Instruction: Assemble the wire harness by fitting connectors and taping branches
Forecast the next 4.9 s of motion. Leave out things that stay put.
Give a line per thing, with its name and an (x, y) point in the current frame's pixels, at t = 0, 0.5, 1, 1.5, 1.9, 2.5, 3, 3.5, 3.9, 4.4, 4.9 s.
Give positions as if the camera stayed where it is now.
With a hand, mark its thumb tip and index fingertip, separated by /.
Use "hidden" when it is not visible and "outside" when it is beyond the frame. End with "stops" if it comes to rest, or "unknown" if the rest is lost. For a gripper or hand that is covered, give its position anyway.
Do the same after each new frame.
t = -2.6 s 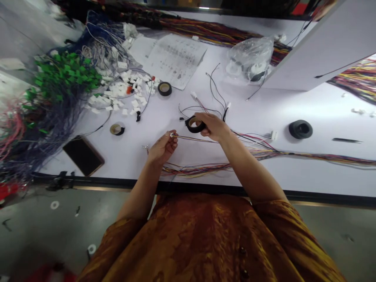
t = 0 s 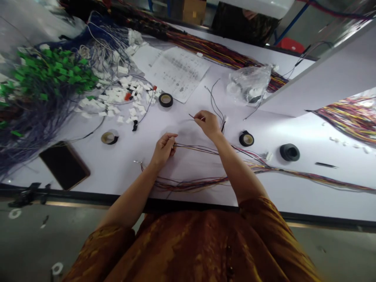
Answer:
black tape roll: (247, 139) (247, 139) (247, 139) (247, 139) (247, 139) (210, 145) (198, 170) (200, 159) (198, 143) (205, 146) (209, 166)
multicolored wire harness: (244, 158) (245, 162) (242, 161) (243, 161) (242, 162) (249, 168) (249, 168) (248, 169) (251, 173) stops
left hand: (177, 137)/(176, 137) (176, 136)/(175, 134) (176, 134)/(172, 135) (174, 134)/(169, 138) (186, 142)/(183, 144) (187, 143)/(184, 145) (190, 142)/(187, 146) (191, 144)/(189, 147) (197, 158)/(193, 156) (199, 157)/(194, 155) (207, 143)/(202, 144)
right hand: (196, 120)/(195, 121) (188, 136)/(187, 133) (182, 140)/(181, 143) (185, 144)/(183, 145) (186, 145)/(184, 145) (211, 134)/(212, 137) (194, 170)/(196, 165) (192, 161)/(194, 156) (202, 137)/(201, 136) (207, 142)/(207, 138) (210, 169)/(212, 156)

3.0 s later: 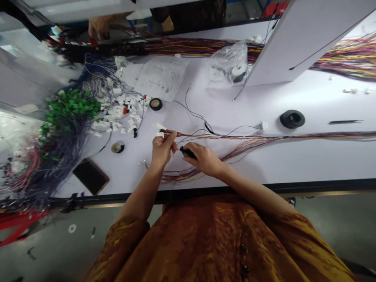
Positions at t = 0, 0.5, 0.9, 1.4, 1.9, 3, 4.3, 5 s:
black tape roll: (189, 154) (189, 143) (187, 131) (195, 133) (201, 149) (222, 135) (205, 143) (221, 132)
multicolored wire harness: (238, 141) (238, 142) (241, 144) (243, 145) (245, 146) (255, 146) (253, 147) (237, 156)
left hand: (176, 131)/(176, 136) (177, 133)/(178, 136) (185, 143)/(183, 143) (186, 142)/(184, 142) (190, 128)/(189, 130) (208, 135)/(206, 137) (213, 152)/(209, 153) (203, 136)/(201, 137)
right hand: (184, 154)/(186, 150) (181, 147)/(183, 142) (189, 124)/(188, 125) (196, 129)/(196, 125) (202, 151)/(201, 139) (223, 138)/(222, 131) (208, 141)/(208, 136) (223, 131)/(223, 126)

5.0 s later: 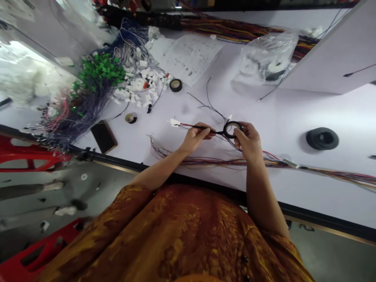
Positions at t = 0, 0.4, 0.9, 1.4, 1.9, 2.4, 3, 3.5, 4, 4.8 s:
black tape roll: (233, 130) (234, 131) (227, 138) (219, 135) (241, 133) (233, 140) (241, 129) (247, 121) stops
multicolored wire harness: (241, 159) (266, 161) (267, 158) (247, 158) (279, 157) (271, 159) (265, 155) (261, 152) (239, 148) (235, 155)
left hand: (212, 129)/(210, 130) (221, 129)/(217, 131) (228, 128)/(223, 129) (222, 147)/(228, 147) (227, 128)/(222, 130) (228, 135)/(224, 136) (220, 135)/(219, 132) (223, 127)/(218, 130) (176, 166)/(180, 158) (158, 144)/(161, 144)
right hand: (235, 130)/(237, 125) (237, 131)/(241, 123) (229, 147)/(223, 142) (209, 129)/(211, 124) (242, 134)/(242, 123) (229, 140)/(229, 138) (229, 141)/(224, 143) (225, 131)/(225, 133) (239, 145)/(240, 147) (249, 162)/(248, 158)

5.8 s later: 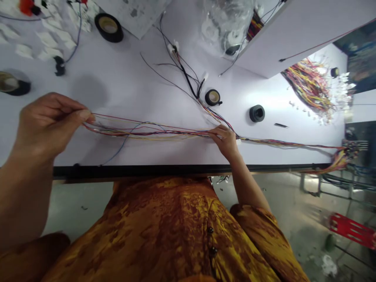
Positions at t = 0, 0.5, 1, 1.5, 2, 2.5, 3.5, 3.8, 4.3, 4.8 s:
multicolored wire harness: (214, 133) (209, 131) (206, 129) (224, 126) (220, 127) (221, 125) (219, 124) (207, 119) (194, 114) (198, 110)
left hand: (91, 111)/(89, 107) (171, 141)/(176, 134) (166, 98)/(172, 109) (183, 96)/(185, 98) (180, 98)/(183, 93) (180, 96)/(181, 96) (156, 69)/(151, 78) (125, 61)/(126, 74) (111, 61)/(120, 67) (107, 73)/(112, 74)
right hand: (211, 134)/(208, 134) (212, 105)/(206, 109) (188, 106)/(186, 108) (197, 101)/(197, 89) (188, 101)/(187, 91) (191, 103)/(191, 102) (194, 100)/(198, 99) (179, 96)/(175, 91) (128, 73)/(130, 84) (143, 50)/(146, 47)

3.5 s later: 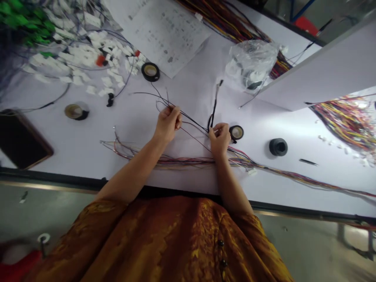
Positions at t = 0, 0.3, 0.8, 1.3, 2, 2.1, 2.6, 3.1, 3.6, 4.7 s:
multicolored wire harness: (234, 159) (222, 154) (210, 149) (215, 147) (199, 143) (202, 145) (202, 139) (205, 145) stops
small green connector: hidden hidden hidden hidden hidden hidden hidden hidden (147, 110) (148, 118)
left hand: (182, 106)/(177, 114) (159, 101)/(157, 111) (148, 101)/(154, 104) (143, 107)/(146, 109) (40, 68)/(40, 60) (13, 51)/(21, 47) (11, 10)/outside (142, 101)/(139, 100) (146, 104)/(147, 107) (148, 114)/(147, 118)
right hand: (212, 130)/(215, 130) (198, 128)/(195, 123) (158, 110)/(159, 117) (174, 95)/(176, 92) (150, 111)/(154, 115) (152, 110)/(154, 116) (152, 108)/(151, 112) (156, 104)/(156, 107) (165, 98)/(167, 104) (153, 120)/(157, 125)

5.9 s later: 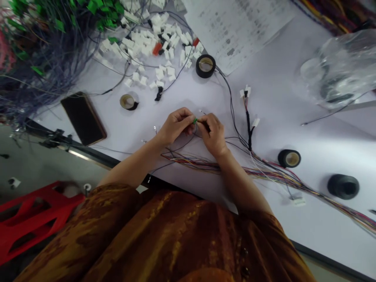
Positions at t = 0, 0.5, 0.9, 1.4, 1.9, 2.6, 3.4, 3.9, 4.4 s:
multicolored wire harness: (253, 167) (255, 167) (254, 167) (256, 168) (254, 167) (254, 167) (255, 167) (256, 167) (261, 174)
left hand: (198, 117)/(192, 121) (199, 118)/(195, 121) (196, 116)/(196, 116) (196, 115)/(195, 118) (198, 116)/(196, 119) (198, 115)/(196, 120) (200, 119)/(195, 124) (201, 118)/(195, 123) (200, 121)/(200, 123)
right hand: (199, 122)/(200, 128) (200, 122)/(200, 127) (206, 118)/(207, 117) (205, 119)/(204, 122) (205, 119)/(205, 126) (204, 121)/(204, 127) (201, 123)/(203, 129) (200, 124)/(204, 130) (197, 132)/(199, 126)

